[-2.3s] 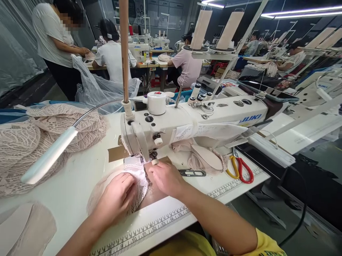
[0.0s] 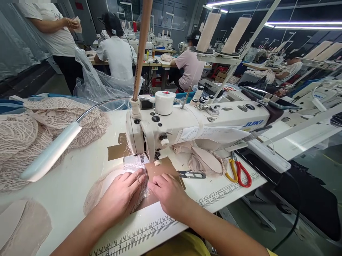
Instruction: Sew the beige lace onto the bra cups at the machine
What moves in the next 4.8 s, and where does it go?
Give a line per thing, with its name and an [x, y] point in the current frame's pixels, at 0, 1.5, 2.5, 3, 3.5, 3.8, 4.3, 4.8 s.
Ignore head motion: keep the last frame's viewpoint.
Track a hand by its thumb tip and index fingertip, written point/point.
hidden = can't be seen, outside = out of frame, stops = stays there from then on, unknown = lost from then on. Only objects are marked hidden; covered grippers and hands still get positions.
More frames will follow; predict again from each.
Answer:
bra cup with beige lace: [116, 192] [117, 189] [117, 183] [114, 167] [113, 167] [114, 167] [116, 181] [123, 194]
left hand: [139, 188]/[146, 178] [131, 185]/[142, 173] [129, 180]/[143, 170] [129, 166]/[141, 161] [133, 169]/[144, 165] [134, 167]/[144, 164] [130, 168]/[131, 167] [138, 173]/[142, 167]
right hand: [161, 193]/[152, 191] [161, 192]/[154, 192] [157, 185]/[151, 185] [153, 172]/[146, 168] [151, 168]/[143, 164] [154, 171]/[144, 167] [151, 169]/[144, 166] [152, 170]/[146, 170]

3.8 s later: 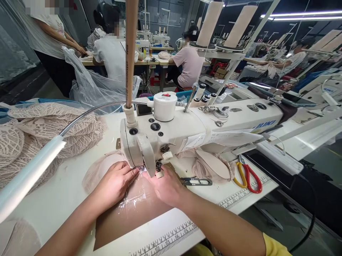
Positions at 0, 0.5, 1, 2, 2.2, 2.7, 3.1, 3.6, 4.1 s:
bra cup with beige lace: [111, 178] [114, 194] [123, 209] [121, 202] [119, 202] [120, 202] [121, 200] [122, 188] [121, 184]
left hand: [133, 176]/[144, 172] [129, 178]/[130, 176] [138, 183]/[143, 175] [107, 181]/[99, 192] [111, 180]/[113, 183] [125, 188]/[129, 182] [126, 187]/[129, 181] [125, 177]/[124, 172] [122, 175]/[121, 168]
right hand: [155, 180]/[144, 175] [152, 178]/[145, 175] [154, 179]/[147, 178] [142, 213]/[147, 206] [143, 216]/[147, 208] [153, 188]/[150, 190] [155, 188]/[149, 188] [155, 182]/[145, 175] [154, 183]/[145, 175]

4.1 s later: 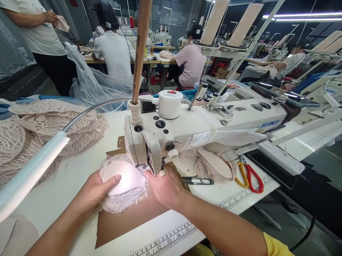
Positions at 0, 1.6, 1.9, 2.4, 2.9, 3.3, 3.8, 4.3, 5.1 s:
bra cup with beige lace: [123, 182] [121, 177] [120, 174] [118, 178] [117, 178] [116, 178] [117, 176] [118, 176] [112, 177]
left hand: [125, 173]/[123, 166] [108, 203]/[112, 199] [133, 183]/[144, 177] [141, 183]/[146, 176] [139, 187]/[144, 179] [134, 191]/[139, 190] [139, 186]/[146, 178] [140, 184]/[144, 179] [137, 178]/[134, 179]
right hand: [156, 181]/[146, 174] [158, 182]/[146, 178] [157, 185]/[146, 180] [156, 181]/[144, 171] [157, 182]/[146, 175] [156, 188]/[146, 186] [154, 192]/[147, 192] [155, 192]/[149, 191] [158, 177]/[148, 169]

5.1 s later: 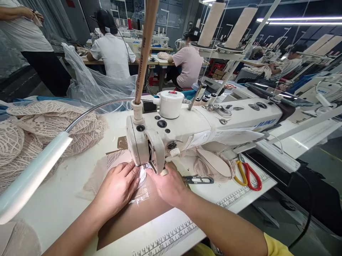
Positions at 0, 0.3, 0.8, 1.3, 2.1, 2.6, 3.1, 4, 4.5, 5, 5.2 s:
bra cup with beige lace: [113, 178] [114, 177] [115, 173] [107, 164] [97, 164] stops
bra cup with beige lace: [14, 238] [14, 238] [14, 238] [14, 238] outside outside [136, 226] [140, 216] [134, 207] [121, 199] [120, 198]
left hand: [138, 178]/[134, 180] [139, 186]/[146, 178] [139, 180]/[141, 179] [132, 169]/[135, 170] outside [114, 242]/[121, 213] [130, 179]/[135, 175] [142, 193]/[143, 174] [140, 184]/[143, 171] [141, 186]/[146, 178] [141, 186]/[146, 178]
right hand: [159, 177]/[148, 169] [157, 185]/[150, 184] [157, 181]/[147, 174] [154, 177]/[145, 174] [154, 179]/[146, 176] [154, 185]/[149, 189] [149, 198]/[152, 196] [149, 188]/[149, 181] [149, 184]/[151, 182] [155, 183]/[150, 184] [157, 184]/[151, 186]

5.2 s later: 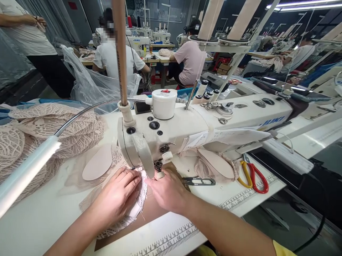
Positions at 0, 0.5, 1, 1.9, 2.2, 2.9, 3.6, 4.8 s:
bra cup with beige lace: [115, 201] [115, 198] [115, 195] [119, 185] [119, 180] [119, 177] stops
left hand: [139, 187]/[144, 179] [137, 185]/[145, 176] [138, 188]/[146, 177] [137, 181]/[144, 178] [135, 181]/[137, 180] [130, 194]/[128, 196] [129, 188]/[122, 198] [134, 193]/[145, 180]
right hand: [155, 186]/[150, 187] [156, 181]/[150, 182] [154, 179]/[145, 174] [155, 181]/[146, 177] [153, 178]/[142, 172] [154, 181]/[146, 180] [154, 189]/[143, 189] [156, 189]/[149, 189]

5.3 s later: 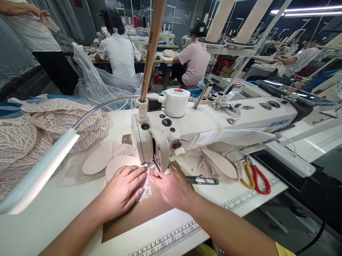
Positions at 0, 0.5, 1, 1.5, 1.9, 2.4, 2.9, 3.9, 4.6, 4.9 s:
bra cup with beige lace: [124, 171] [124, 171] [124, 170] [124, 169] [124, 169] [124, 169] [123, 170] [122, 166] [119, 164] [118, 163]
left hand: [142, 188]/[150, 176] [142, 186]/[149, 176] [140, 191]/[147, 186] [139, 192]/[147, 190] [138, 192]/[147, 189] [139, 193]/[145, 190] [143, 183]/[150, 175] [141, 180]/[150, 175] [137, 174]/[141, 175] [139, 175]/[139, 174]
right hand: [163, 183]/[152, 180] [161, 179]/[150, 171] [161, 190]/[149, 191] [162, 190]/[149, 191] [161, 191]/[150, 192] [161, 189]/[154, 192] [162, 190]/[155, 192] [162, 180]/[152, 176] [162, 177]/[150, 171] [161, 178]/[150, 172]

